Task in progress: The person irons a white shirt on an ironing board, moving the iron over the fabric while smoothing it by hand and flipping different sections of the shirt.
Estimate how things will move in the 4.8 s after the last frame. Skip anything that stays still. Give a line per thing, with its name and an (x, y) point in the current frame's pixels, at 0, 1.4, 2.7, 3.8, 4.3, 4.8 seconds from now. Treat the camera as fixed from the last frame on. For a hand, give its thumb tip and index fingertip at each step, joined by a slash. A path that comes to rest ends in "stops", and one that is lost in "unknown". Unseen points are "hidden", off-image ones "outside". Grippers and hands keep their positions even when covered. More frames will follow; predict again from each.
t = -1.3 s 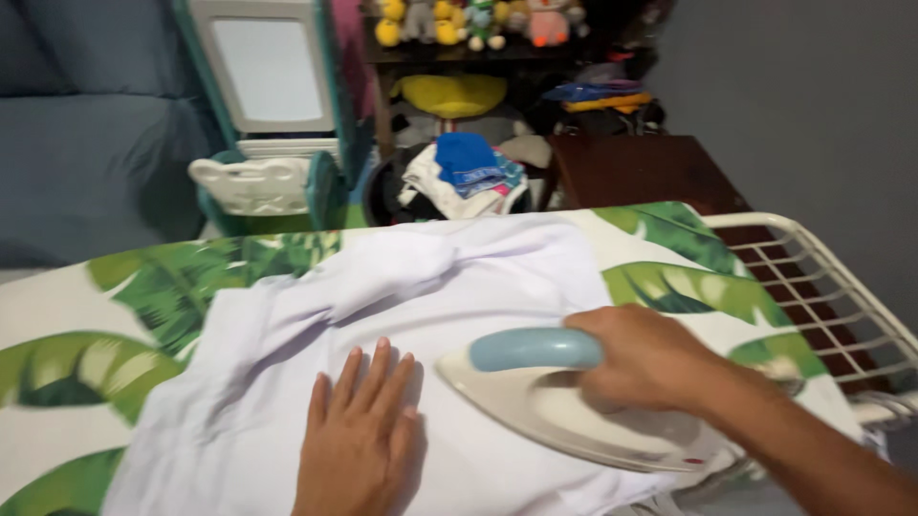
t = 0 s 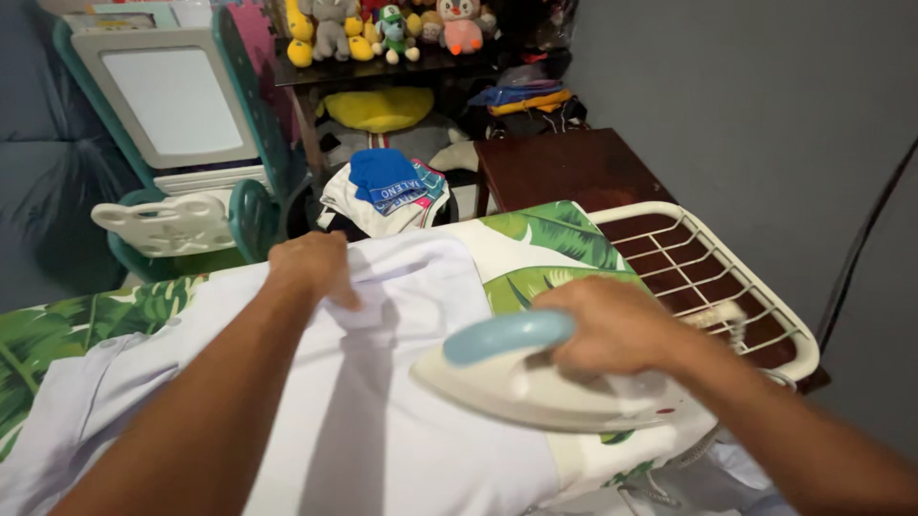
white iron with blue handle: (552, 376) (470, 279) (442, 295) (521, 402) (485, 398) (387, 436)
white shirt: (330, 380) (272, 440) (293, 425) (334, 406) (328, 406) (309, 399)
left hand: (363, 305)/(343, 249) (341, 401)/(339, 393) (116, 379)/(109, 364) (123, 393)/(82, 378) (125, 400)/(82, 392) (112, 417)/(61, 410)
right hand: (550, 372)/(533, 345) (474, 269)/(453, 252) (442, 293)/(432, 270) (527, 382)/(521, 351) (496, 397)/(495, 371) (396, 427)/(395, 405)

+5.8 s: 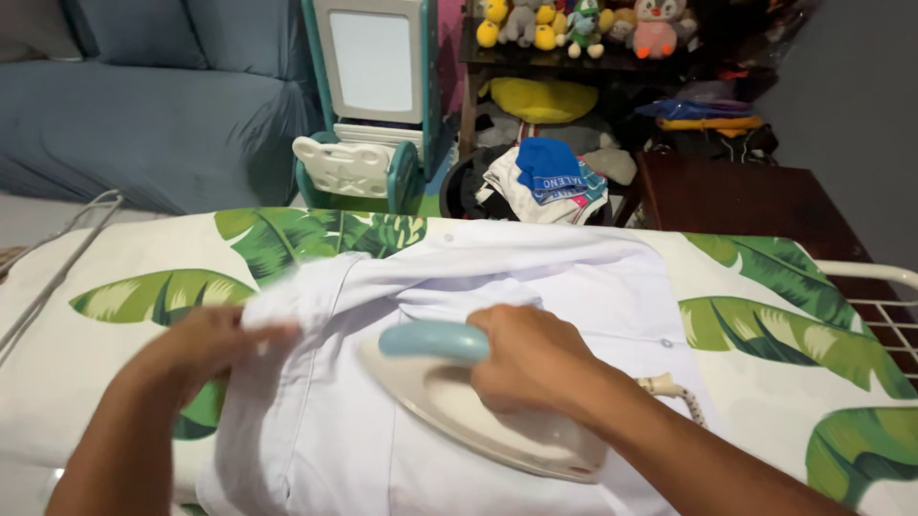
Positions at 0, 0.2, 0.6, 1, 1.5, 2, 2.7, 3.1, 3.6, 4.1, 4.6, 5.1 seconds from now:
white iron with blue handle: (480, 398) (439, 373) (457, 435) (548, 426) (746, 429) (708, 422) (582, 411) (579, 414) (420, 383) (526, 360) (525, 364) (471, 374)
white shirt: (452, 373) (456, 379) (451, 361) (463, 366) (463, 366) (463, 366) (443, 365) (437, 355) (457, 375) (442, 381) (442, 381) (436, 387)
left hand: (287, 325)/(261, 322) (283, 345)/(278, 337) (259, 360)/(222, 331) (394, 397)/(388, 345) (433, 407)/(421, 343) (425, 410)/(410, 345) (400, 369)/(411, 315) (430, 242)/(425, 236) (250, 351)/(250, 328) (377, 359)/(375, 332) (433, 383)/(406, 331) (335, 338)/(328, 303)
right hand: (452, 369)/(472, 355) (432, 341)/(438, 328) (435, 415)/(438, 392) (541, 400)/(541, 382) (767, 425)/(754, 398) (712, 427)/(696, 398) (607, 441)/(591, 378) (592, 438)/(582, 374) (369, 374)/(411, 337) (490, 341)/(514, 310) (498, 329)/(534, 311) (443, 342)/(469, 318)

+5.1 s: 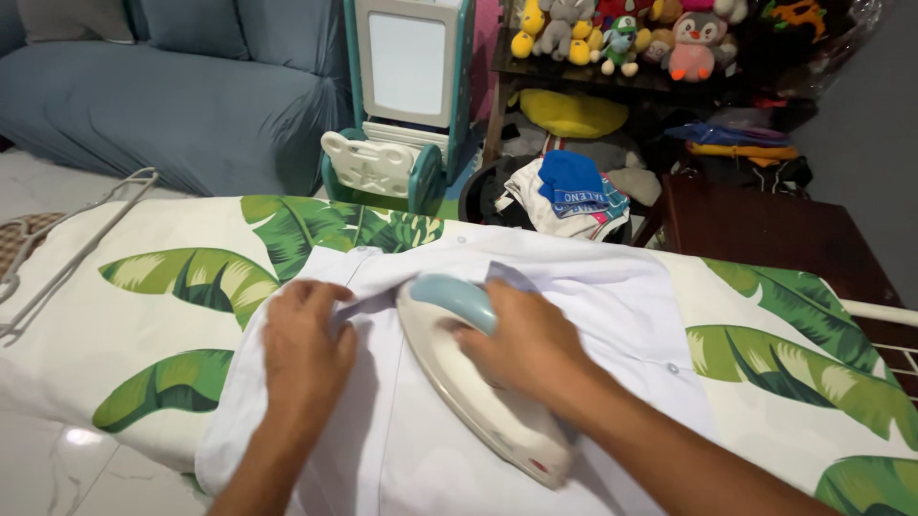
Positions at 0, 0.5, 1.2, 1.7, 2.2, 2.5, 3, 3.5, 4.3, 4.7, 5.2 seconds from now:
white iron with blue handle: (480, 376) (443, 368) (437, 410) (449, 416) (601, 421) (691, 448) (714, 445) (800, 409) (749, 325) (668, 312) (675, 317)
white shirt: (445, 387) (473, 377) (477, 351) (474, 347) (466, 360) (490, 352) (499, 354) (493, 357) (463, 366) (471, 364) (489, 368)
left hand: (348, 332)/(344, 297) (330, 306)/(283, 303) (298, 312)/(286, 318) (282, 321)/(269, 324) (437, 339)/(450, 288) (471, 298)/(470, 286) (475, 303)/(474, 292) (465, 313)/(466, 296) (297, 317)/(292, 339) (296, 315)/(296, 325) (350, 305)/(334, 326)
right hand: (454, 342)/(481, 320) (407, 335)/(444, 308) (417, 386)/(448, 349) (433, 415)/(458, 361) (586, 393)/(610, 387) (697, 428)/(720, 422) (716, 428)/(704, 393) (797, 397)/(774, 378) (729, 310)/(727, 289) (661, 300)/(647, 278) (661, 306)/(661, 283)

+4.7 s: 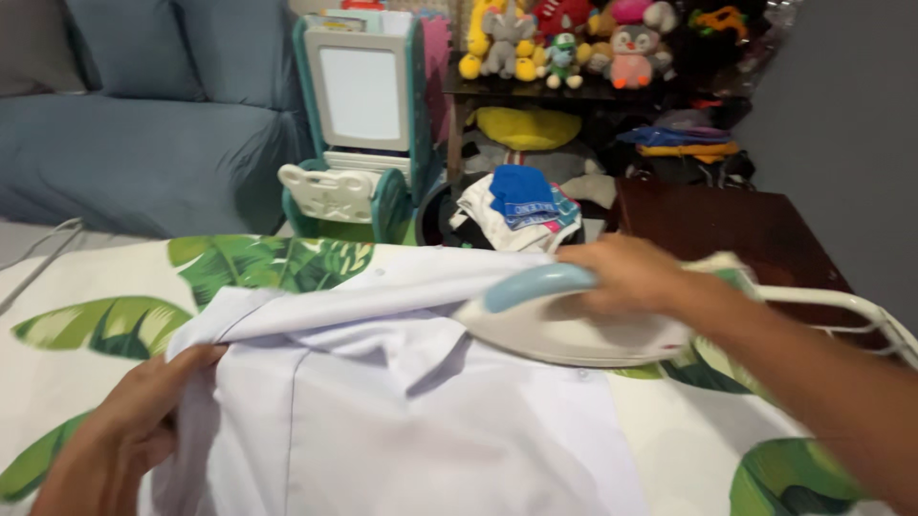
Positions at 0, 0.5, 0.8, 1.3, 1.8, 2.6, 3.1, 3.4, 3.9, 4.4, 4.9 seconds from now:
white iron with blue handle: (577, 318) (583, 322) (600, 310) (735, 345) (754, 344) (754, 344) (754, 344) (754, 344) (749, 357) (672, 330) (625, 324)
white shirt: (402, 387) (416, 390) (407, 386) (419, 379) (432, 374) (472, 368) (475, 353) (529, 371) (500, 377) (484, 376) (465, 381)
left hand: (208, 354)/(214, 364) (265, 339)/(253, 362) (257, 343)/(240, 376) (268, 333)/(260, 360) (274, 258)/(307, 279) (399, 221)/(399, 209) (609, 288)/(602, 277) (592, 268)/(577, 255) (557, 274)/(566, 256) (330, 321)/(300, 301) (288, 336)/(280, 343)
right hand: (572, 306)/(559, 285) (571, 312)/(572, 289) (584, 305)/(595, 286) (725, 323)/(765, 260) (593, 251)/(608, 242) (614, 433)/(657, 459) outside (769, 465)/(790, 464) (751, 335)/(771, 309) (681, 326)/(675, 294) (615, 312)/(615, 285)

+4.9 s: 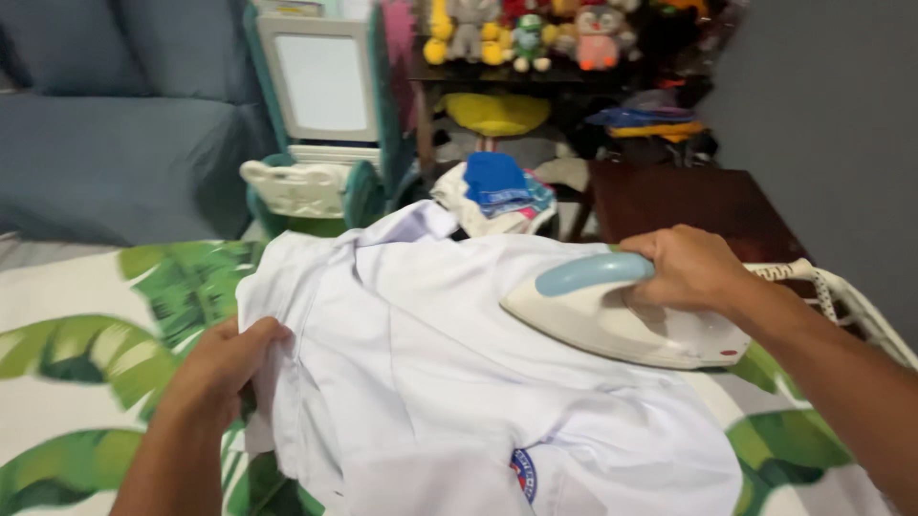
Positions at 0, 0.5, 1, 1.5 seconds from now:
white iron with blue handle: (625, 312) (510, 304) (491, 322) (459, 291)
left hand: (285, 332)/(277, 340) (278, 368)/(268, 365) (298, 284)/(294, 277) (278, 306)/(275, 299)
right hand: (615, 301)/(615, 273) (507, 275)/(494, 252) (492, 298)/(483, 275) (464, 260)/(457, 243)

